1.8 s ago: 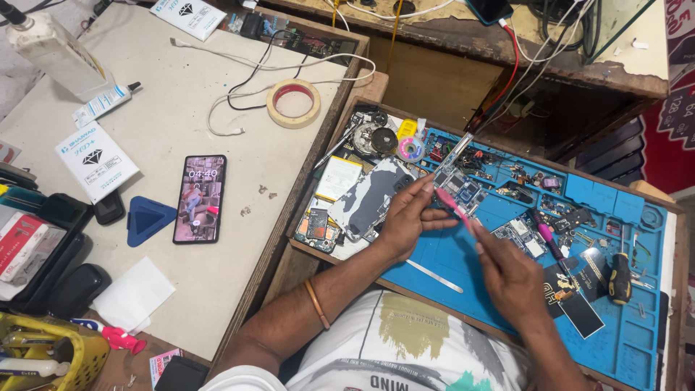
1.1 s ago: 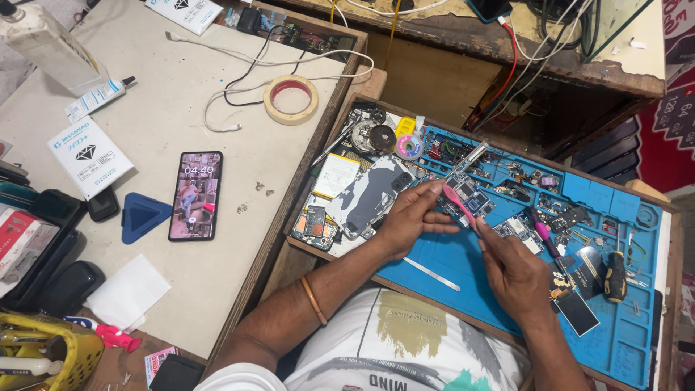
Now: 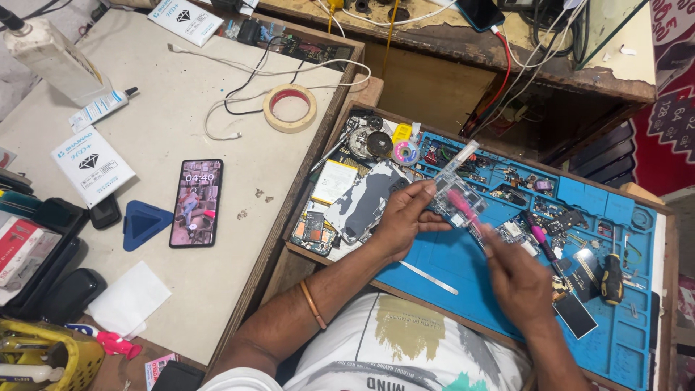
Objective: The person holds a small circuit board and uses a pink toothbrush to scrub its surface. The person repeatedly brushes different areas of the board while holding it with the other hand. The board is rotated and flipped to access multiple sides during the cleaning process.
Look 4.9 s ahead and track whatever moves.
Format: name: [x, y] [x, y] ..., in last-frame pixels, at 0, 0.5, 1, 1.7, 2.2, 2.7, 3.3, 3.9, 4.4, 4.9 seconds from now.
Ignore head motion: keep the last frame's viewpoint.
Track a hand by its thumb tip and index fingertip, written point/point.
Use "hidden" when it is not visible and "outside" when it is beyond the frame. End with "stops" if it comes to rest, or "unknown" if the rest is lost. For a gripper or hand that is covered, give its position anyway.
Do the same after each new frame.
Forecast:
pink toothbrush: [476, 223] [508, 209] [532, 203] [529, 209] [579, 208] [575, 209] [550, 213] [539, 210] [514, 216] [513, 220]
small blue circuit board: [457, 198] [456, 195] [461, 215] [460, 240] [496, 222] [490, 222] [486, 213] [483, 238] [481, 241] [485, 244]
left hand: [430, 189]/[445, 188] [430, 188]/[443, 183] [442, 205]/[451, 198] [459, 226]/[468, 218] [455, 235]/[466, 203] [456, 239]/[463, 206] [447, 219]/[453, 198] [454, 227]/[462, 209] [456, 232]/[463, 211] [459, 237]/[466, 236]
right hand: [486, 252]/[486, 225] [511, 242]/[512, 218] [528, 241]/[522, 224] [509, 242]/[512, 232] [547, 237]/[550, 235] [544, 237]/[546, 238] [524, 240]/[528, 238] [521, 242]/[516, 237] [511, 244]/[502, 245] [514, 250]/[509, 244]

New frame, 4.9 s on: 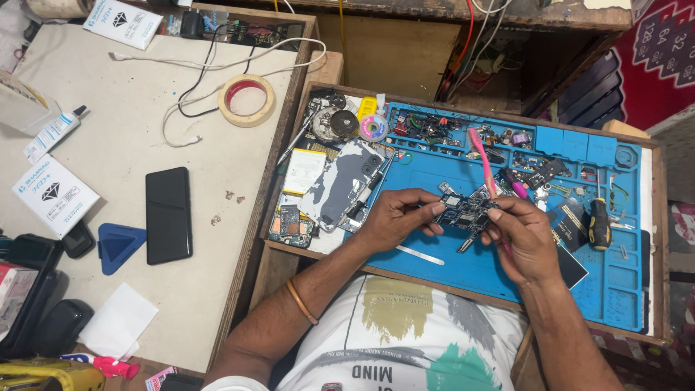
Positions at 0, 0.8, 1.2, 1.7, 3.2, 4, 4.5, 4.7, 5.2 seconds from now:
pink toothbrush: [490, 181] [490, 182] [493, 182] [474, 184] [496, 177] [503, 170] [486, 180] stops
small blue circuit board: [465, 211] [463, 205] [463, 209] [447, 183] [450, 179] [453, 182] [443, 195] [440, 198] [435, 196]
left hand: [436, 209]/[444, 206] [430, 195]/[436, 195] [432, 195]/[439, 198] [405, 175]/[422, 177] [417, 183]/[419, 180] [430, 190]/[423, 202] [436, 213]/[455, 185] [440, 216]/[457, 198] [433, 206]/[451, 183]
right hand: [494, 212]/[489, 206] [493, 219]/[489, 211] [496, 209]/[488, 210] [478, 213]/[469, 217] [479, 213]/[481, 206] [483, 209]/[483, 209] [475, 212]/[470, 215] [473, 212]/[471, 209] [469, 216]/[472, 212]

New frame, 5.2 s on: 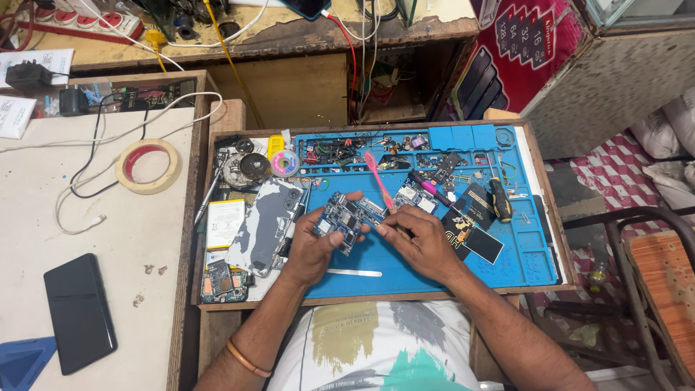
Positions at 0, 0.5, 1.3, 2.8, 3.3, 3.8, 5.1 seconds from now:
small blue circuit board: [344, 222] [349, 214] [355, 200] [343, 216] [328, 217] [360, 240] [365, 226]
left hand: [340, 233]/[355, 205] [334, 228]/[348, 206] [327, 204]/[337, 211] [330, 224]/[339, 211] [303, 204]/[331, 197] [345, 220]/[366, 225] [338, 209]/[367, 224]

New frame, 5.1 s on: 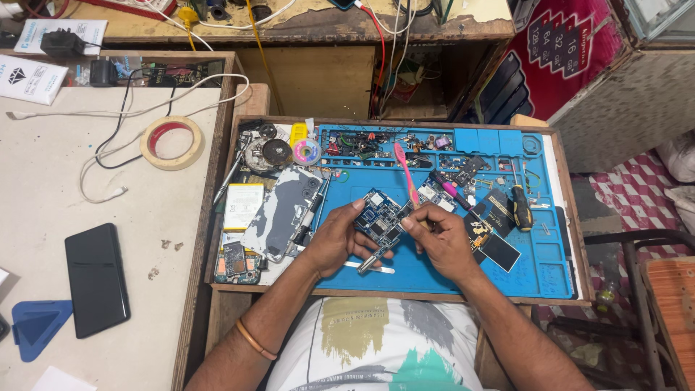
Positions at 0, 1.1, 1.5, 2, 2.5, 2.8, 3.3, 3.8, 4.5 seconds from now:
pink toothbrush: [413, 189] [432, 179] [420, 176] [410, 183] [419, 180] [416, 182] [422, 181] stops
small blue circuit board: [382, 220] [400, 189] [399, 192] [393, 208] [394, 204] [391, 209] [395, 213] [394, 208] [377, 187]
left hand: [357, 200]/[384, 218] [379, 230]/[389, 226] [385, 239]/[392, 232] [362, 206]/[374, 214] [364, 207]/[372, 216] [365, 208]/[374, 214] [369, 214]/[371, 223] [362, 210]/[371, 208] [346, 197]/[352, 197]
right hand: [406, 225]/[406, 227] [425, 210]/[422, 210] [418, 215]/[414, 221] [416, 221]/[413, 228] [420, 215]/[418, 221] [417, 216]/[415, 219] [422, 215]/[419, 220] [420, 211]/[417, 215] [420, 211]/[413, 207]

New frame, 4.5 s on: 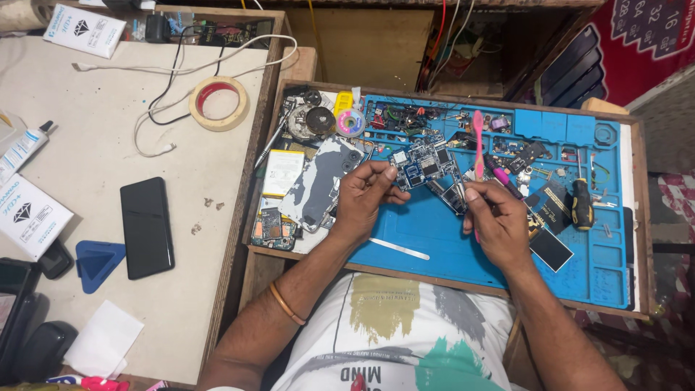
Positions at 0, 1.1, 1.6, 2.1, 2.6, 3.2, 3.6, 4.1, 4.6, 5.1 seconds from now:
pink toothbrush: [479, 163] [477, 160] [468, 166] [492, 155] [513, 160] [469, 367] [448, 214] [513, 139] [515, 140] [491, 149]
small blue circuit board: [425, 164] [422, 186] [410, 187] [430, 174] [409, 160] [413, 162] [416, 153] [424, 161] [431, 170] [426, 163]
left hand: [391, 171]/[397, 172] [405, 210]/[409, 152] [408, 195]/[423, 178] [412, 193]/[416, 156] [398, 175]/[391, 141] [398, 177]/[407, 157] [402, 181]/[410, 161] [410, 188]/[398, 141] [412, 193]/[409, 150] [403, 182]/[403, 150]
right hand: [470, 193]/[462, 188] [461, 202]/[457, 193] [452, 208]/[453, 200] [471, 191]/[469, 190] [493, 200]/[481, 202] [451, 380]/[447, 377] [468, 297]/[464, 262] [481, 173]/[483, 160] [476, 177]/[483, 166] [464, 188]/[475, 190]

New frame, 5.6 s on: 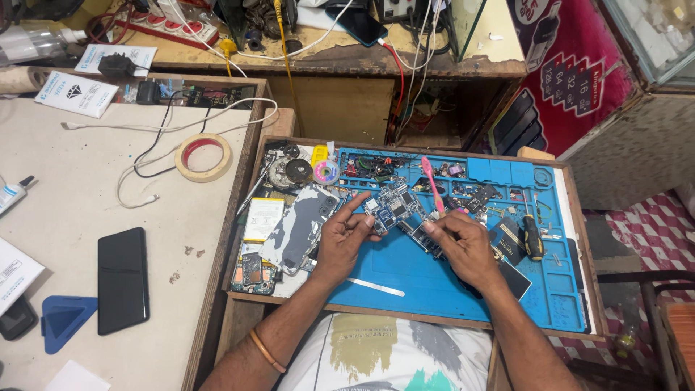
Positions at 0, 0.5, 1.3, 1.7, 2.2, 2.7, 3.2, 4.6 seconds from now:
pink toothbrush: [437, 198] [425, 210] [431, 201] [434, 198] [436, 199] [436, 196] [443, 198] [442, 195]
left hand: [371, 220]/[369, 193] [369, 217]/[369, 194] [371, 219]/[368, 200] [373, 220]/[369, 203] [372, 218]/[371, 202] [365, 212]/[377, 217] stops
right hand: [427, 229]/[430, 233] [418, 242]/[429, 247] [426, 230]/[427, 227] [428, 226]/[431, 223] [425, 227]/[429, 227] [423, 228]/[428, 223] [422, 235]/[432, 225] [425, 228]/[432, 224]

